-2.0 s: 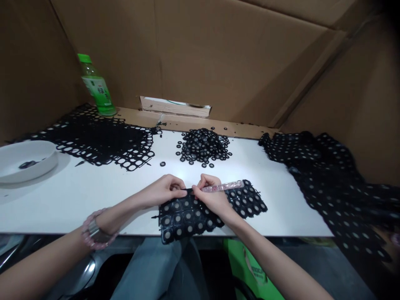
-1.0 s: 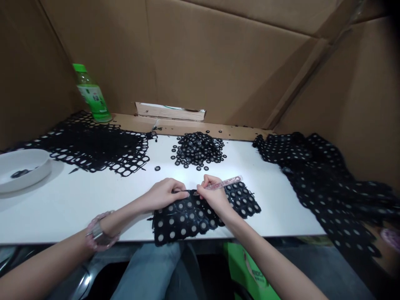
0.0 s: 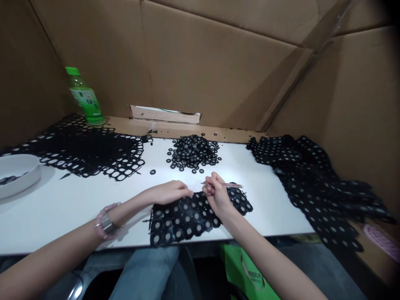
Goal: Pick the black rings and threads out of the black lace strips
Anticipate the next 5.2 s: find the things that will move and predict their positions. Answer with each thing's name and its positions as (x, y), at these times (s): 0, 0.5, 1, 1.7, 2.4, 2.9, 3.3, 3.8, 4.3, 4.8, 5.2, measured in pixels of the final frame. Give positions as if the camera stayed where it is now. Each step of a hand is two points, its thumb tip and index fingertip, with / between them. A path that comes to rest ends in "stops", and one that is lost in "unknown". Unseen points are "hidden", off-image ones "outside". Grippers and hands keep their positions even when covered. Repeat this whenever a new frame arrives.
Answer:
pink patterned tweezers: (223, 185) (223, 185) (221, 186) (228, 185) (221, 189) (238, 186) (232, 184) (236, 184) (240, 182) (237, 183) (237, 183)
left hand: (192, 193)/(183, 200) (190, 195)/(180, 201) (190, 194)/(180, 200) (197, 191)/(193, 197) (196, 192)/(192, 198) (204, 191)/(196, 197) (201, 191)/(195, 198) (202, 191)/(195, 197) (207, 191)/(201, 190) (208, 190)/(196, 192) (207, 189)/(198, 193)
right hand: (206, 177)/(217, 185) (199, 188)/(207, 190) (198, 189)/(204, 193) (206, 186)/(213, 188) (203, 189)/(209, 193) (215, 181)/(224, 186) (210, 185)/(218, 189) (213, 184)/(221, 187) (220, 176)/(229, 183) (215, 175)/(224, 183) (215, 183)/(222, 187)

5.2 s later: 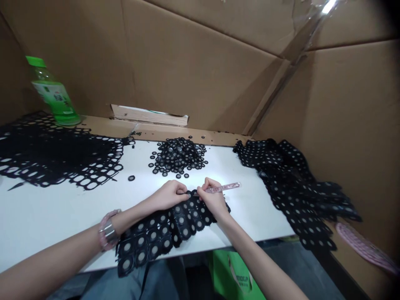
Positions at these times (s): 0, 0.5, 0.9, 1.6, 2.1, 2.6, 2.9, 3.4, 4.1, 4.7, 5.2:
pink patterned tweezers: (221, 188) (220, 189) (216, 194) (227, 189) (225, 189) (231, 189) (234, 190) (229, 186) (230, 184) (235, 187) (230, 187)
left hand: (190, 196)/(181, 200) (189, 195)/(183, 200) (187, 195)/(184, 200) (196, 192)/(192, 197) (195, 191)/(192, 197) (196, 190)/(192, 198) (202, 190)/(193, 194) (199, 190)/(193, 195) (200, 189)/(195, 194) (204, 186)/(199, 191) (203, 186)/(199, 192)
right hand: (199, 189)/(206, 193) (198, 187)/(205, 193) (194, 191)/(203, 197) (204, 184)/(213, 190) (203, 187)/(210, 192) (210, 181)/(219, 189) (216, 177)/(225, 186) (208, 183)/(215, 188) (208, 181)/(217, 188) (214, 180)/(221, 187) (211, 183)/(217, 189)

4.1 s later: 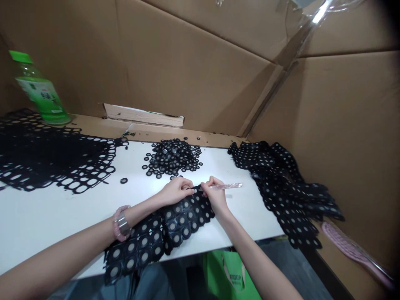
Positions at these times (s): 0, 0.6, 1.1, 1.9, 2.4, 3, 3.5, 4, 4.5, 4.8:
pink patterned tweezers: (223, 187) (227, 189) (223, 189) (229, 191) (227, 190) (238, 188) (212, 184) (212, 194) (213, 188) (212, 187)
left hand: (193, 191)/(188, 197) (197, 188)/(193, 193) (196, 188)/(192, 194) (201, 185)/(198, 189) (199, 184)/(196, 190) (199, 179)/(194, 186) (188, 172)/(187, 179) (193, 176)/(194, 181) (169, 150)/(172, 152) (184, 167)/(184, 168)
right hand: (202, 183)/(210, 190) (207, 182)/(214, 189) (205, 185)/(210, 192) (210, 182)/(216, 189) (208, 183)/(214, 190) (229, 170)/(217, 174) (189, 178)/(203, 177) (193, 178)/(204, 181) stops

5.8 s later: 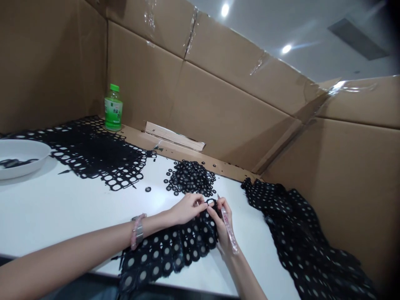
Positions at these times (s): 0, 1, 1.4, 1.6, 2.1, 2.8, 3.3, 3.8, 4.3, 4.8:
black perforated lace strip: (173, 248) (179, 238) (180, 238) (179, 238) (174, 234) (172, 235) (171, 234) (172, 232) (174, 233) (169, 231)
pink patterned tweezers: (229, 227) (237, 222) (234, 221) (233, 222) (213, 194) (208, 206) (207, 206) (211, 207) (213, 207) (208, 211)
left hand: (208, 204)/(204, 211) (185, 169)/(184, 176) (189, 173)/(189, 171) (155, 188)/(153, 184) (170, 183)/(169, 186) (181, 197)/(178, 195) (183, 193)/(178, 201) (179, 174)/(178, 177) (188, 194)/(183, 201) (186, 198)/(178, 200)
right hand: (210, 207)/(220, 211) (222, 204)/(229, 208) (216, 205)/(222, 210) (215, 206)/(221, 210) (194, 190)/(202, 188) (187, 196)/(198, 194) (188, 195)/(200, 195) (191, 196)/(203, 194) (193, 195)/(205, 193) (187, 197)/(199, 196)

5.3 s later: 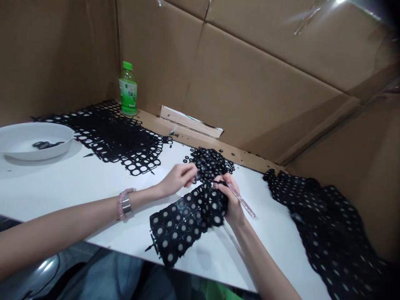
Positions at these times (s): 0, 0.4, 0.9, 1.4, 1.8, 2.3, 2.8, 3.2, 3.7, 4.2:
black perforated lace strip: (189, 217) (193, 217) (192, 217) (191, 213) (191, 214) (199, 207) (196, 205) (196, 210) (194, 213) (200, 202)
left hand: (196, 167)/(190, 177) (202, 159)/(201, 160) (207, 186)/(201, 192) (205, 184)/(206, 185) (206, 182)/(206, 185) (202, 160)/(201, 159) (208, 187)/(203, 192) (205, 191)/(203, 195) (211, 193)/(201, 192) (194, 159)/(192, 165)
right hand: (219, 183)/(228, 184) (220, 188)/(229, 186) (215, 188)/(225, 185) (210, 189)/(224, 186) (212, 187)/(223, 186) (222, 187)/(229, 186) (219, 187)/(228, 184) (213, 193)/(224, 187) (208, 191)/(223, 187) (220, 189)/(227, 185)

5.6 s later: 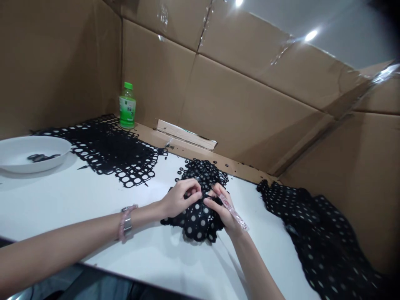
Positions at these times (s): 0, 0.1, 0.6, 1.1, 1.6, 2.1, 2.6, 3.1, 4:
black perforated lace strip: (196, 219) (196, 222) (200, 219) (201, 221) (196, 221) (195, 226) (197, 214) (202, 226) (199, 223)
left hand: (202, 193)/(200, 195) (205, 200)/(203, 199) (189, 169)/(191, 174) (204, 198)/(204, 200) (204, 193)/(201, 196) (208, 205)/(196, 208) (193, 178)/(189, 189) (201, 188)/(202, 186) (206, 205)/(199, 205)
right hand: (205, 200)/(219, 197) (204, 200)/(218, 197) (215, 203)/(223, 197) (215, 200)/(223, 197) (205, 202)/(219, 198) (206, 200)/(219, 199) (213, 199)/(222, 197) (211, 203)/(221, 199) (207, 200)/(220, 198)

